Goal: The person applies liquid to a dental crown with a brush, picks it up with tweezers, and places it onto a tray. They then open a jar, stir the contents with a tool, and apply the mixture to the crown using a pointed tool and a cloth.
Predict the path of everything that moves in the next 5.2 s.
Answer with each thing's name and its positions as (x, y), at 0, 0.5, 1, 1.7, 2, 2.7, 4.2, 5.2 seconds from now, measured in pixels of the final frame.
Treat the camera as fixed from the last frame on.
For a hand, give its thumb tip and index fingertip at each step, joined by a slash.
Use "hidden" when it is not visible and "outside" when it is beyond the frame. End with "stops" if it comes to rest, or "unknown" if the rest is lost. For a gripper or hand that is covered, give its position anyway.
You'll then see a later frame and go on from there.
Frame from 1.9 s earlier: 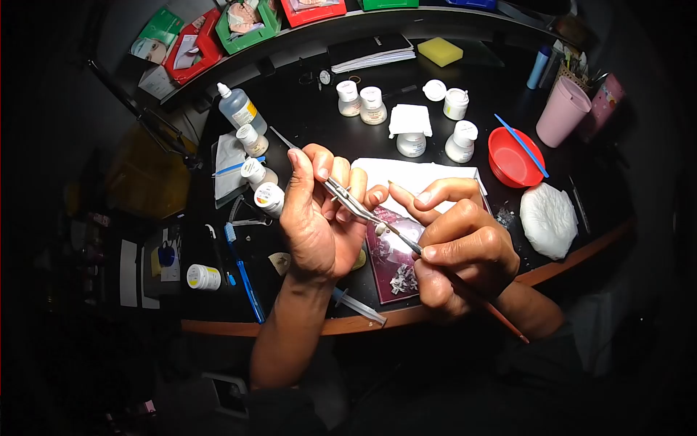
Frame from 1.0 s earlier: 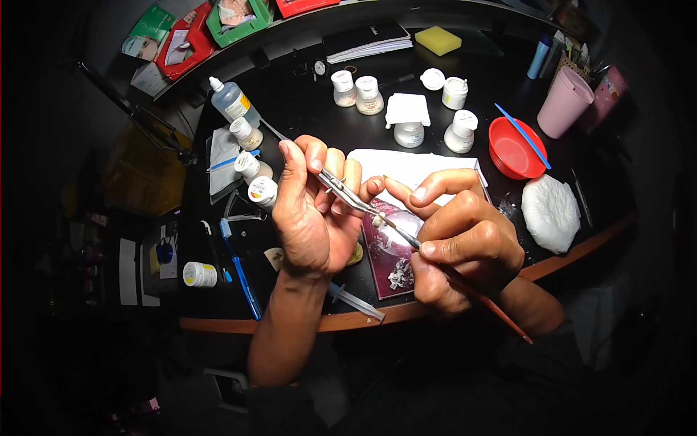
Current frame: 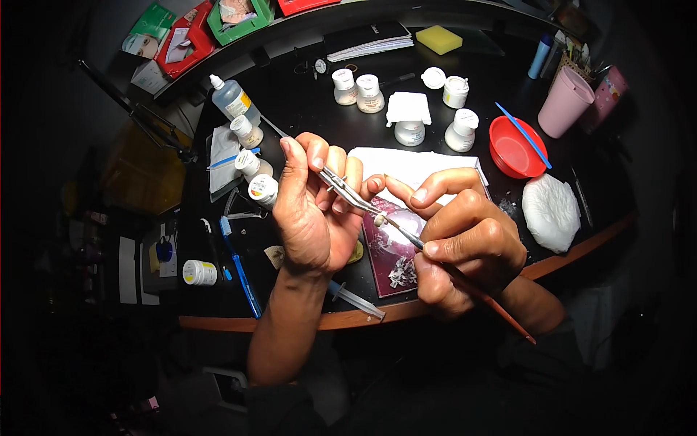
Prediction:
metal locking tweezers: (326, 175) (326, 175) (326, 175) (326, 175) (326, 175) (326, 175) (326, 175) (347, 180)
small dental crown: (379, 219) (379, 219) (379, 220) (379, 221) (379, 221) (380, 220) (381, 222) (383, 238)
fine brush with reddish wooden handle: (461, 279) (461, 279) (461, 279) (460, 279) (461, 279) (461, 278) (461, 279) (483, 238)
right hand: (417, 248)/(435, 250) (417, 247)/(434, 249) (415, 248)/(435, 249) (414, 247)/(435, 251) (415, 248)/(435, 251) (415, 248)/(435, 251) (416, 251)/(437, 252) (443, 235)/(450, 226)

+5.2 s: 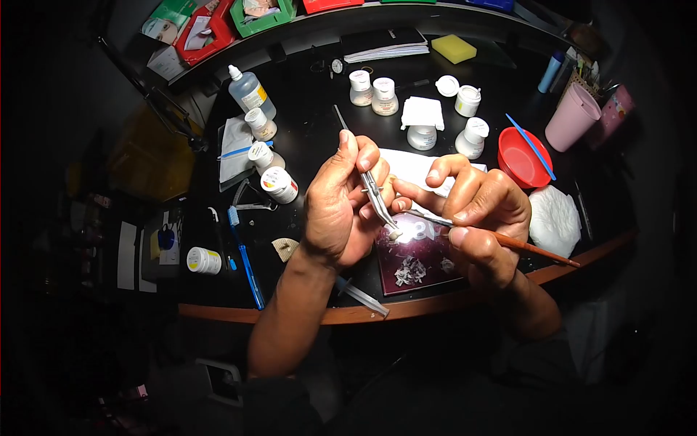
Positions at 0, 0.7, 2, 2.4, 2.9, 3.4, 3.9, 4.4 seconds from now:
metal locking tweezers: (366, 175) (328, 158) (321, 159) (314, 168) (329, 165) (323, 159) (260, 149) (225, 224)
small dental crown: (396, 233) (395, 205) (382, 202) (389, 198) (392, 203) (384, 192) (325, 152) (281, 200)
fine brush with reddish wooden handle: (493, 237) (513, 229) (503, 228) (507, 227) (513, 225) (565, 161) (587, 247) (567, 220)
left hand: (333, 126)/(360, 166) (341, 135)/(357, 169) (356, 154)/(361, 176) (342, 157)/(354, 174) (322, 131)/(345, 167) (292, 121)/(322, 147) (222, 129)/(254, 139) (162, 227)/(208, 209)
right hand: (456, 232)/(463, 224) (483, 215)/(493, 203) (478, 218)/(486, 205) (475, 215)/(485, 203) (484, 211)/(495, 195) (538, 146)/(542, 155) (572, 228)/(574, 228) (550, 195)/(553, 187)

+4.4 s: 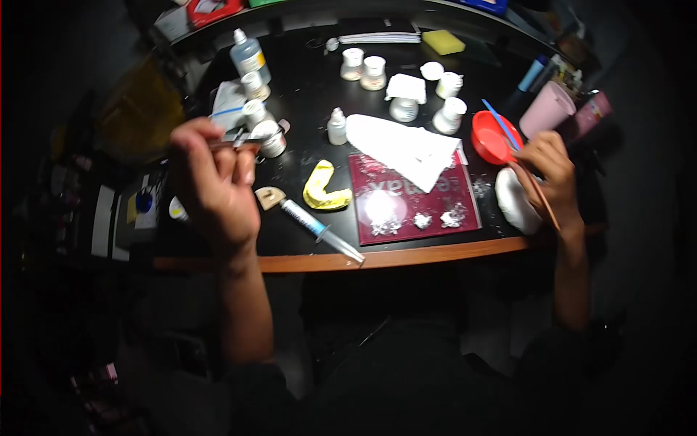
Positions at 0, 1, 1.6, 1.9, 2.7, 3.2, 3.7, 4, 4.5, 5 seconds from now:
metal locking tweezers: (229, 143) (251, 243) (273, 243) (293, 252) (319, 279) (389, 243) (433, 240) (422, 238) (402, 255) (395, 261)
small dental crown: (283, 126) (295, 230) (312, 220) (315, 235) (347, 212) (369, 195) (415, 200) (397, 202) (365, 228) (354, 239)
fine brush with reddish wooden handle: (534, 185) (490, 145) stops
beige wedge-shaped firing tray: (269, 197) (269, 197) (269, 197) (269, 197) (269, 197) (269, 197) (268, 199) (301, 224) (371, 272) (364, 267)
left hand: (171, 137)/(215, 129) (210, 242)/(240, 240) (237, 241)/(260, 241) (256, 243)/(275, 251) (332, 307)/(308, 267) (284, 246)/(274, 227) (268, 208)/(260, 188) (298, 239)/(287, 202) (358, 290)/(357, 225) (354, 285)/(353, 219)
right hand: (519, 164)/(521, 156) (494, 126)/(488, 122) (433, 225)/(426, 209) (351, 264)/(348, 250) (325, 279)/(318, 286) (386, 242)/(373, 250) (430, 249)/(420, 243) (418, 247)/(407, 244) (399, 266)/(393, 264) (395, 270)/(392, 269)

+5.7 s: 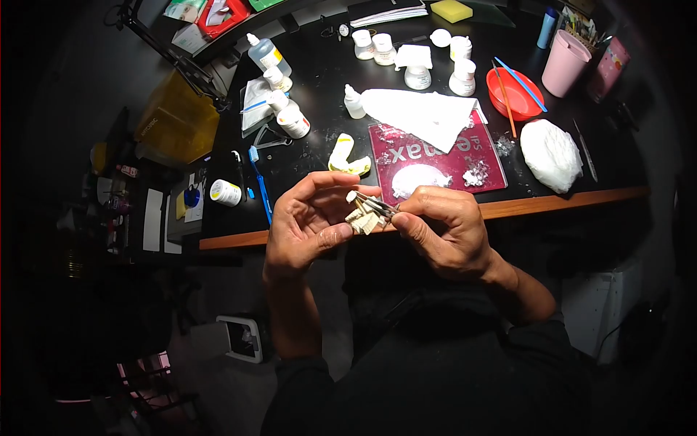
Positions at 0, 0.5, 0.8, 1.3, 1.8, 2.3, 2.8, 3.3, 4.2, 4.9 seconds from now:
metal locking tweezers: (394, 215) (390, 215) (391, 217) (393, 220) (395, 216) (392, 218) (388, 219) (383, 219) (381, 224) (388, 226)
small dental crown: (352, 196) (350, 196) (350, 198) (352, 203) (356, 201) (353, 204) (349, 204) (346, 205) stops
beige wedge-shaped firing tray: (364, 219) (359, 220) (359, 221) (358, 224) (360, 221) (358, 223) (354, 222) (351, 224) stops
left hand: (352, 231)/(355, 174) (348, 231)/(350, 174) (346, 231)/(348, 176) (349, 230)/(345, 183) (353, 231)/(336, 182) (353, 234)/(341, 193) (348, 235)/(342, 198) (346, 237)/(338, 202) (345, 241)/(336, 205) (341, 239)/(334, 202)
right hand: (394, 222)/(397, 219) (391, 222)/(394, 221) (391, 225)/(394, 222) (394, 230)/(393, 226) (394, 226)/(393, 223) (392, 226)/(392, 224) (387, 228)/(388, 225) (382, 229)/(383, 226) (381, 235)/(381, 231) (393, 228)/(387, 230)

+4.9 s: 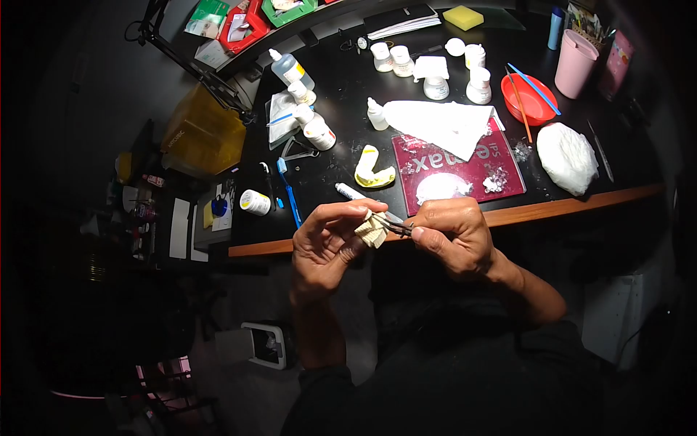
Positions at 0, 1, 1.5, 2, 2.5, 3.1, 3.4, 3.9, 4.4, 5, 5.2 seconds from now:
metal locking tweezers: (412, 232) (448, 195) (470, 156) (468, 155) (405, 128) (353, 111) (348, 109) stops
small dental crown: (369, 215) (330, 197) (318, 191) (323, 198) (324, 203) stops
beige wedge-shaped firing tray: (372, 232) (336, 205) (324, 198) (325, 208) stops
white flip-top jar with yellow label: (255, 203) (255, 203) (255, 203) (255, 203) (255, 203) (253, 203) (239, 216) (243, 242) (310, 274) (409, 311) (421, 317)
left hand: (368, 244)/(361, 209) (333, 215)/(323, 190) (323, 207)/(304, 181) (333, 218)/(298, 196) (319, 220)/(283, 203) (262, 201)/(240, 193) (238, 217)/(223, 202) (250, 235)/(234, 220) (392, 279)/(346, 251) (431, 305)/(405, 273) (443, 310)/(414, 278)
right hand: (416, 233)/(411, 236) (453, 201)/(438, 198) (469, 164)/(466, 158) (468, 162)/(456, 154) (352, 105)/(353, 103) (340, 97)/(339, 96) (339, 108)/(347, 98) (457, 210)/(454, 194) (380, 292)/(357, 280) (407, 280)/(404, 279) (422, 264)/(423, 273)

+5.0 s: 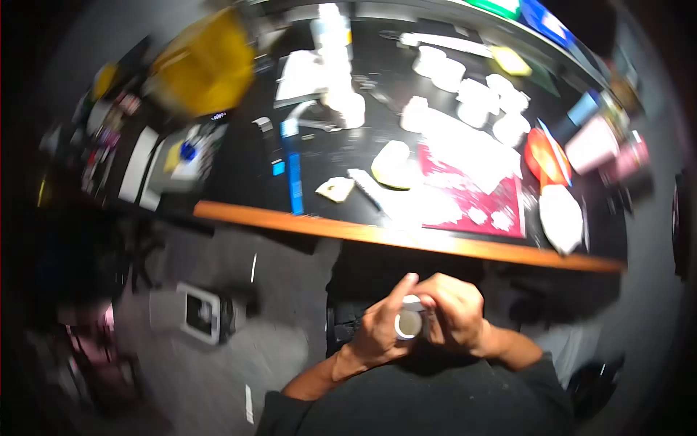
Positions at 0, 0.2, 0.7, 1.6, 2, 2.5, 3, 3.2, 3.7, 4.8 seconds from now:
white flip-top jar with yellow label: (407, 324) (416, 330) (347, 280) (231, 162) (238, 156) (237, 148) (252, 86) (251, 93) (256, 93) (257, 92)
thin blue mixing spatula: (305, 79) (305, 79) (305, 79) (305, 79) (305, 79) (305, 79) (305, 77) (291, 53) (273, 75) (272, 77)
left hand: (425, 319)/(414, 285) (431, 326)/(422, 292) (369, 295)/(313, 235) (247, 166)/(196, 141) (254, 160)/(206, 128) (254, 152)/(209, 117) (262, 91)/(245, 67) (262, 97)/(242, 73) (271, 93)/(249, 73) (272, 94)/(249, 72)
right hand: (420, 294)/(418, 293) (438, 280)/(432, 288) (588, 197)/(589, 199) (412, 68)/(413, 67) (312, 69)/(311, 69) (313, 73)/(312, 69) (305, 74)/(308, 70) (294, 53)/(299, 53) (277, 75)/(280, 74) (275, 79)/(277, 76)

